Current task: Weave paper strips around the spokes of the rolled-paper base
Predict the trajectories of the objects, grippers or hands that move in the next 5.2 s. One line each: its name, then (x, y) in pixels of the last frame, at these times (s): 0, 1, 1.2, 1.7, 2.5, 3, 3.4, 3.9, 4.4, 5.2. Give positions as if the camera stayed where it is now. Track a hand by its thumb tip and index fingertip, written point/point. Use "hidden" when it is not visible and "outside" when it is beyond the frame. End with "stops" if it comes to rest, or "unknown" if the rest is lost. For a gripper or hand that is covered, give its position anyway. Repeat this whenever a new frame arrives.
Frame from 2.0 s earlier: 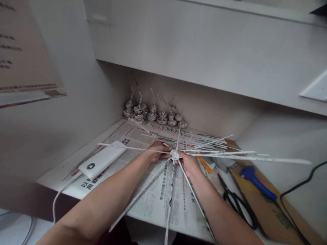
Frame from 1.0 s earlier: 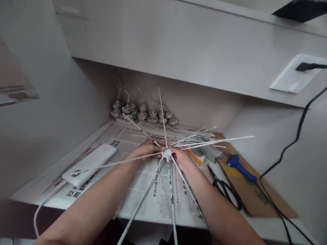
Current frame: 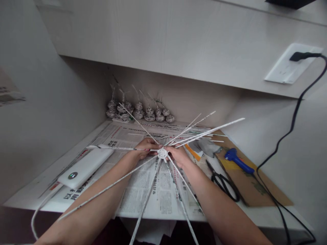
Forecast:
woven rolled-paper base with spokes: (162, 154) (161, 151) (160, 150) (159, 151) (160, 152) (161, 152) (160, 149) (160, 152) (158, 150) (160, 142)
left hand: (165, 148)/(161, 148) (163, 147)/(161, 146) (162, 146)/(160, 144) (161, 146)/(160, 145) (162, 147)/(159, 145) (164, 147)/(160, 146) (162, 145)/(158, 143) (162, 148)/(161, 147) (163, 145)/(158, 145) (159, 137)/(159, 137)
right hand: (164, 147)/(165, 147) (165, 141)/(168, 146) (162, 145)/(164, 147) (161, 146)/(162, 145) (163, 147)/(164, 146) (165, 146)/(165, 147) (162, 146)/(163, 147) (161, 146)/(164, 146) (165, 140)/(164, 141) (161, 142)/(161, 144)

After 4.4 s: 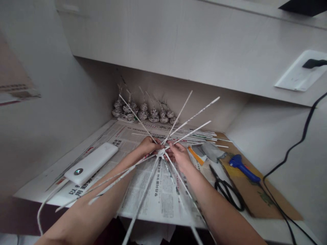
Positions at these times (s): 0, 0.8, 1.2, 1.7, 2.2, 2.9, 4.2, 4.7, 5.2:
woven rolled-paper base with spokes: (161, 152) (164, 144) (168, 150) (168, 151) (169, 151) (169, 152) (167, 152) (169, 153) (170, 152)
left hand: (167, 147)/(161, 147) (164, 139)/(163, 139) (170, 143)/(168, 144) (169, 145)/(166, 146) (170, 145)/(166, 147) (170, 150)/(168, 149) (166, 150)/(164, 149) (167, 150)/(165, 148) (170, 147)/(168, 144)
right hand: (169, 142)/(168, 143) (166, 145)/(165, 146) (169, 144)/(167, 146) (170, 144)/(171, 147) (171, 143)/(173, 147) (170, 144)/(173, 147) (167, 147)/(171, 151) stops

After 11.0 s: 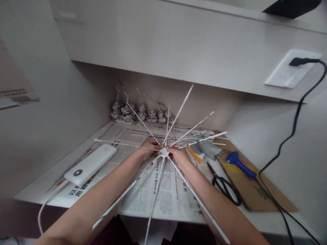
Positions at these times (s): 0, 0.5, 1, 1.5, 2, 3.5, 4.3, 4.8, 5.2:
right hand: (165, 146)/(169, 149) (167, 145)/(168, 147) (165, 145)/(167, 147) (167, 145)/(168, 149) (168, 145)/(169, 149) (169, 145)/(168, 147) (168, 144)/(170, 148) (167, 144)/(170, 147) (170, 140)/(171, 145)

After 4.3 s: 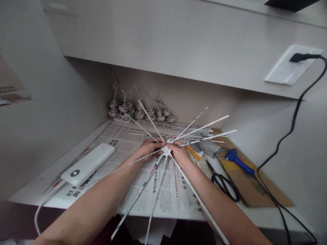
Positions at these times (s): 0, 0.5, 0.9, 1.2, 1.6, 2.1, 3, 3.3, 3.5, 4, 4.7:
woven rolled-paper base with spokes: (167, 150) (166, 150) (164, 147) (164, 148) (164, 148) (164, 146) (168, 147) (170, 146) (175, 144) (170, 148) (168, 147)
right hand: (167, 143)/(169, 147) (167, 143)/(169, 145) (169, 139)/(170, 143) (167, 140)/(168, 142) (165, 142)/(169, 141) (167, 141)/(167, 144) (166, 140)/(167, 145) (169, 139)/(168, 142) (172, 138)/(172, 141) (167, 143)/(168, 145) (166, 143)/(168, 145)

